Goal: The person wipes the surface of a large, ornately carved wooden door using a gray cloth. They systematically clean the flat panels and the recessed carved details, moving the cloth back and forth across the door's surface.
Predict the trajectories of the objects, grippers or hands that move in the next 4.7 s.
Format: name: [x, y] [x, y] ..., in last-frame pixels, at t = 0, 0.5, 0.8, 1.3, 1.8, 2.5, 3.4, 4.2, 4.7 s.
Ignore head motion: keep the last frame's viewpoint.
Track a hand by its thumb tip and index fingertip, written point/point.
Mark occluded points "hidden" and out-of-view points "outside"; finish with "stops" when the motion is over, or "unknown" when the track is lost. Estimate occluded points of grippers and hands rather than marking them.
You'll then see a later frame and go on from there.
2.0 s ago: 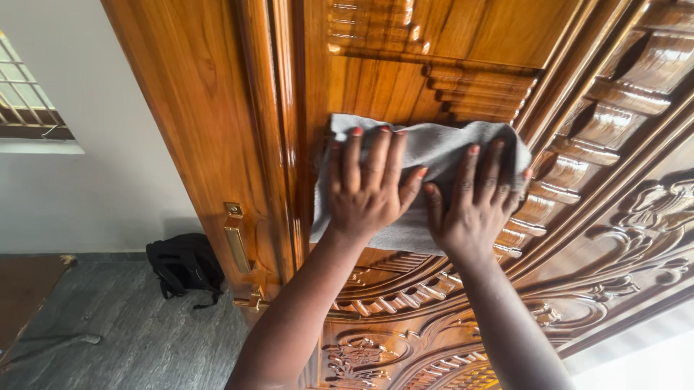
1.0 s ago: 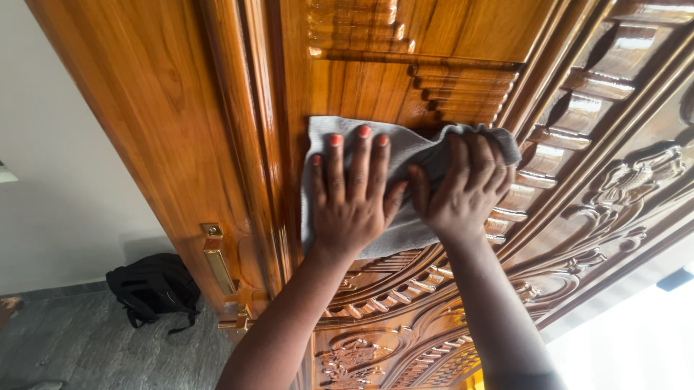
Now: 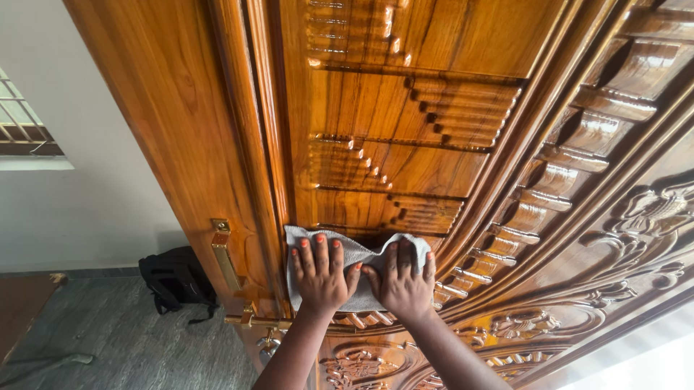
gray cloth: [360, 269] [357, 240] [371, 186] [409, 206] [385, 254] [362, 236] [363, 265] [403, 266] [370, 298]
left hand: [357, 267]/[335, 240] [356, 238]/[334, 204] [361, 177]/[334, 135] [410, 198]/[395, 158] [387, 252]/[389, 220] [368, 234]/[350, 196] [367, 259]/[363, 242] [405, 265]/[404, 243] [365, 301]/[359, 278]
right hand: [366, 270]/[395, 243] [364, 247]/[393, 207] [377, 188]/[419, 139] [436, 187]/[468, 158] [393, 248]/[418, 222] [372, 245]/[390, 211] [370, 260]/[378, 242] [410, 255]/[425, 240] [378, 301]/[389, 279]

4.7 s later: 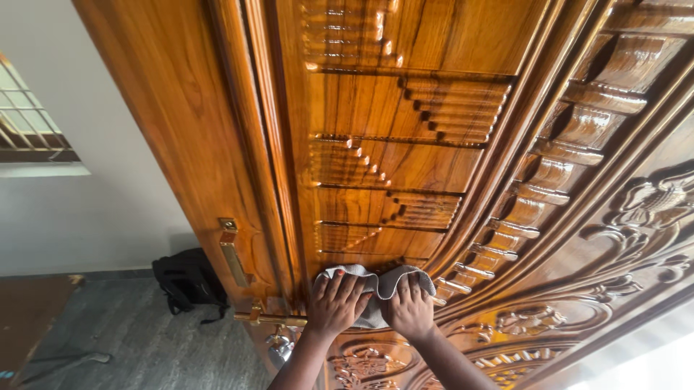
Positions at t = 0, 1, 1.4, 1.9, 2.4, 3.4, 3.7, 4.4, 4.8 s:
gray cloth: [374, 295] [359, 296] [371, 303] [451, 283] [608, 170] [590, 210] [559, 243] [626, 152] [574, 231]
left hand: [369, 297]/[363, 274] [358, 298]/[352, 277] [370, 310]/[370, 288] [451, 285]/[454, 255] [593, 172]/[592, 115] [579, 213]/[588, 169] [541, 244]/[539, 200] [625, 153]/[632, 99] [562, 229]/[571, 186]
right hand: [383, 298]/[393, 277] [361, 298]/[372, 274] [371, 305]/[385, 286] [451, 288]/[485, 258] [622, 157]/[693, 109] [577, 222]/[624, 185] [546, 250]/[606, 221] [630, 144]/[679, 92] [575, 233]/[622, 197]

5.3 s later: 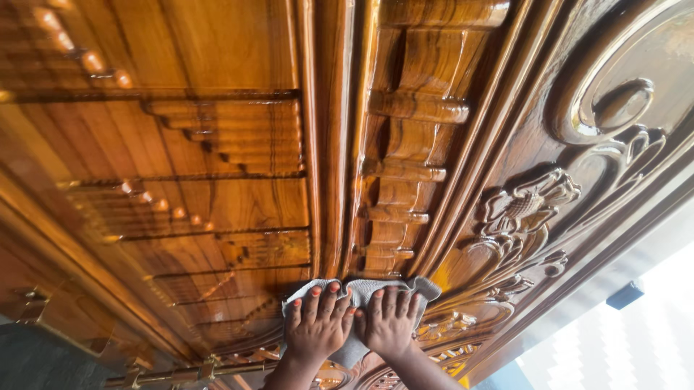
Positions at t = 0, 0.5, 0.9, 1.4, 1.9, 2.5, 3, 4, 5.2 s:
gray cloth: [356, 314] [316, 348] [335, 318] [384, 231] [457, 222] [508, 193] [543, 185] [459, 296] [490, 218]
left hand: [353, 310]/[347, 287] [314, 349]/[301, 322] [341, 317]/[324, 289] [381, 223]/[369, 179] [477, 212]/[481, 164] [520, 193]/[517, 157] [559, 187]/[571, 137] [464, 308]/[468, 282] [482, 226]/[460, 184]
right hand: [360, 312]/[382, 289] [316, 353]/[332, 319] [337, 320]/[354, 295] [391, 235]/[434, 187] [479, 206]/[496, 180] [575, 180]/[584, 174] [573, 178]/[595, 127] [455, 306]/[478, 271] [476, 235]/[513, 170]

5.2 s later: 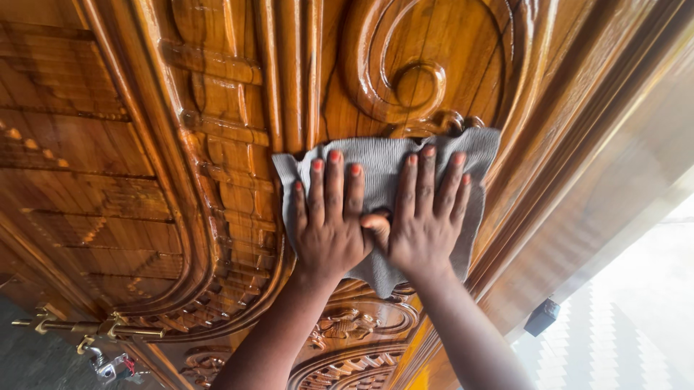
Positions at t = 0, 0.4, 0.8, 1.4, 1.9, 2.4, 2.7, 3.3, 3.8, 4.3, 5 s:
gray cloth: [385, 204] [363, 268] [343, 300] [297, 201] [299, 265] [298, 299] [294, 302] [330, 254] [364, 262] [412, 217] [413, 225]
left hand: [378, 211]/[354, 163] [355, 271]/[343, 239] [334, 310]/[322, 278] [294, 201]/[269, 151] [301, 265]/[289, 231] [299, 304]/[292, 279] [286, 314]/[280, 290] [331, 254]/[326, 223] [367, 258]/[362, 228] [423, 215]/[398, 154] [418, 216]/[418, 179]
right hand: [368, 219]/[417, 157] [345, 275]/[389, 234] [333, 311]/[362, 274] [293, 217]/[329, 161] [300, 272]/[339, 242] [292, 309]/[324, 285] [291, 313]/[326, 284] [334, 242]/[365, 219] [376, 248]/[416, 230] [432, 210]/[489, 179] [430, 223]/[458, 187]

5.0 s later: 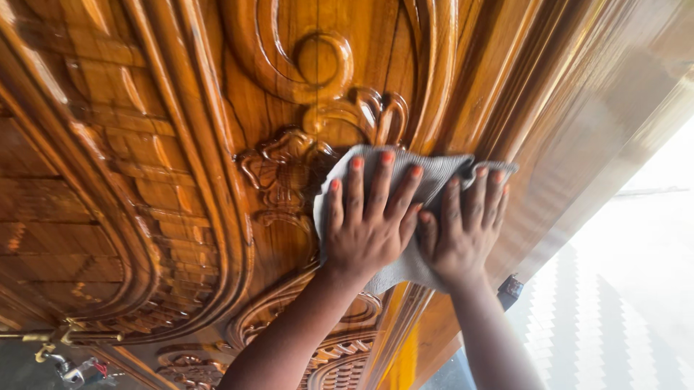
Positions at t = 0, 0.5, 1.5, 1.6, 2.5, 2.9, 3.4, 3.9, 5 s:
gray cloth: [410, 217] [388, 283] [452, 215] [462, 195] [431, 278] [412, 304] [403, 283] [389, 166] [362, 309]
left hand: [415, 207]/[415, 168] [397, 279]/[396, 254] [456, 219]/[455, 174] [468, 200]/[464, 151] [433, 279]/[433, 257] [412, 304]/[420, 287] [410, 289]/[412, 268] [375, 183]/[359, 136] [360, 306]/[353, 286]
right hand: [427, 213]/[456, 176] [402, 279]/[419, 257] [483, 213]/[545, 177] [509, 190]/[574, 159] [451, 267]/[478, 246] [419, 290]/[440, 275] [407, 279]/[431, 256] [414, 167]/[459, 118] [362, 302]/[379, 283]

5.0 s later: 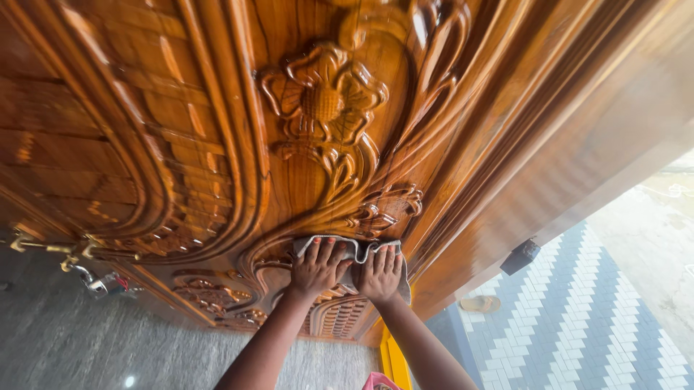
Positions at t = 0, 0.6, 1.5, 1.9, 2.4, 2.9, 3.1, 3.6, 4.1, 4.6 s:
gray cloth: [352, 266] [346, 216] [331, 205] [318, 247] [317, 244] [297, 172] [259, 115] [224, 122] [241, 235] [236, 245]
left hand: [351, 263]/[345, 243] [344, 209]/[314, 163] [323, 199]/[305, 158] [311, 245]/[302, 214] [313, 248]/[304, 218] [288, 173]/[272, 122] [241, 120]/[182, 40] [224, 126]/[188, 53] [246, 236]/[220, 196] [242, 245]/[216, 211]
right hand: [354, 260]/[373, 242] [351, 215]/[389, 188] [334, 196]/[375, 163] [318, 242]/[348, 222] [323, 243]/[339, 215] [298, 164]/[343, 120] [265, 105]/[313, 37] [229, 104]/[262, 47] [248, 228]/[275, 204] [245, 239]/[258, 219]

